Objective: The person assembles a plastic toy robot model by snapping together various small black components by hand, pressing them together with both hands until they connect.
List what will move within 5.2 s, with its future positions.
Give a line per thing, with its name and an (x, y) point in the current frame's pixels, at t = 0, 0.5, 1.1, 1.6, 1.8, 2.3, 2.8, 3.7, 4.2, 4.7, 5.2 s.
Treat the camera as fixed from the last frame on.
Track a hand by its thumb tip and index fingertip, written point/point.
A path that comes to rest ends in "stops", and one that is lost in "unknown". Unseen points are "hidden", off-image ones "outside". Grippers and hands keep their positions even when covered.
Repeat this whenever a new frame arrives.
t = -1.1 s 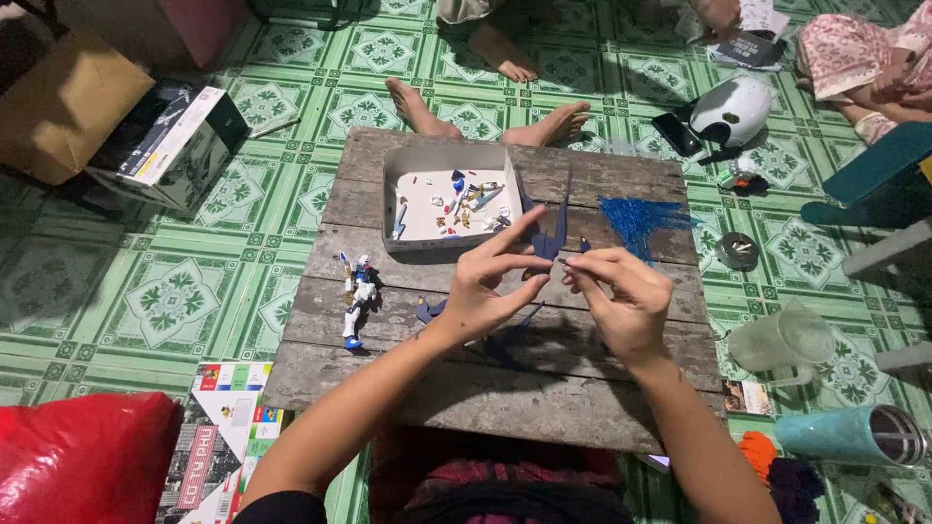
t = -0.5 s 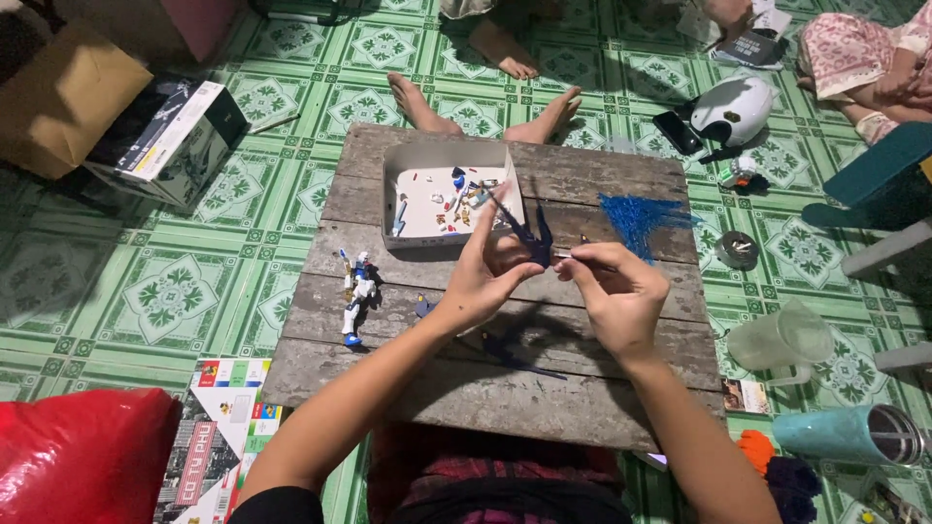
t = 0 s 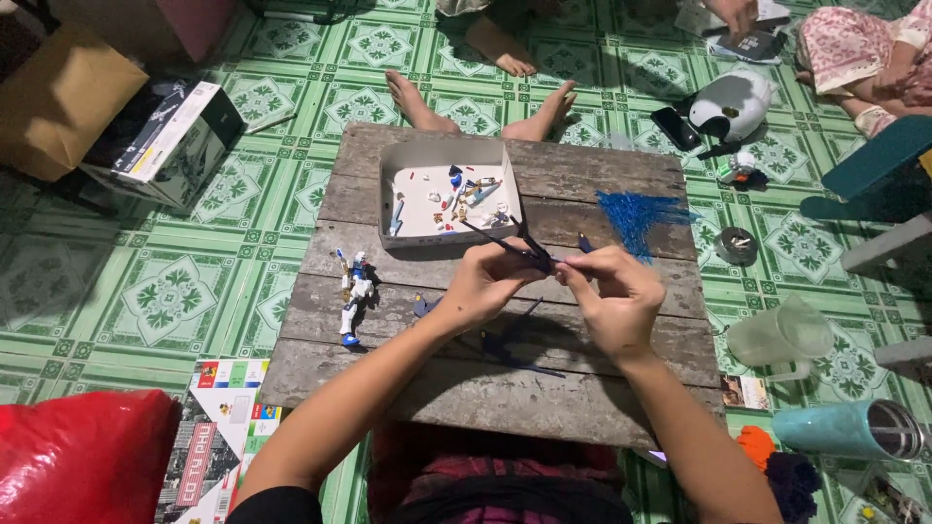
dark blue forked plastic wing piece: (533, 253) (536, 255) (547, 251) (553, 236) (555, 237) (557, 235) (556, 235) (559, 238) (551, 238) (546, 239) (538, 256)
left hand: (543, 276)/(545, 267) (543, 277)/(552, 261) (540, 267)/(546, 258) (541, 265)/(546, 235) (538, 263)/(546, 236) (537, 259)/(548, 238) (535, 261)/(545, 240) (540, 261)/(549, 240) (537, 259)/(546, 236) (535, 256)/(541, 233) (538, 262)/(540, 245)

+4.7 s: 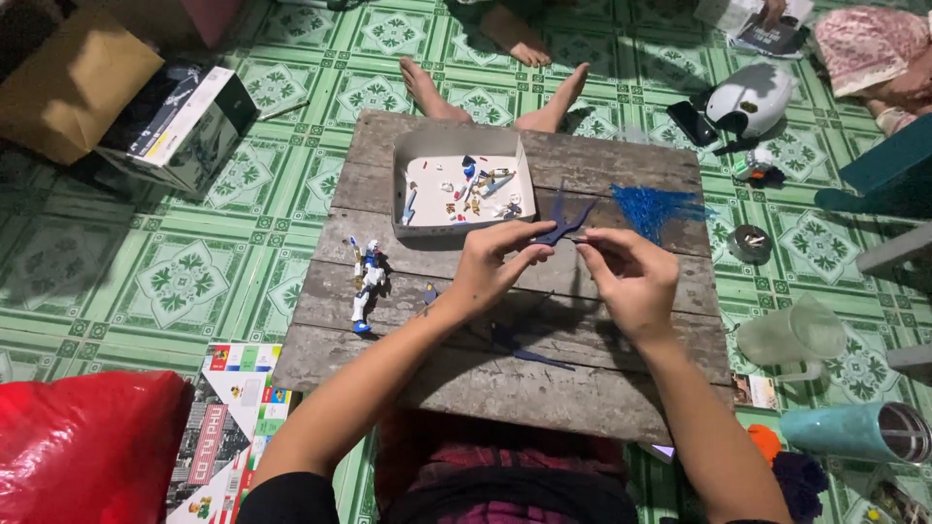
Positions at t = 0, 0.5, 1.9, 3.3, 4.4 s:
dark blue forked plastic wing piece: (559, 229) (551, 246) (563, 255) stops
left hand: (548, 246)/(554, 222) (550, 252)/(553, 235) (556, 253)/(578, 235) (558, 262)/(582, 245) (556, 265)/(579, 261)
right hand: (582, 242)/(586, 232) (582, 247)/(576, 252) (567, 261)/(578, 259) (565, 258)/(567, 251) (563, 259)/(570, 247)

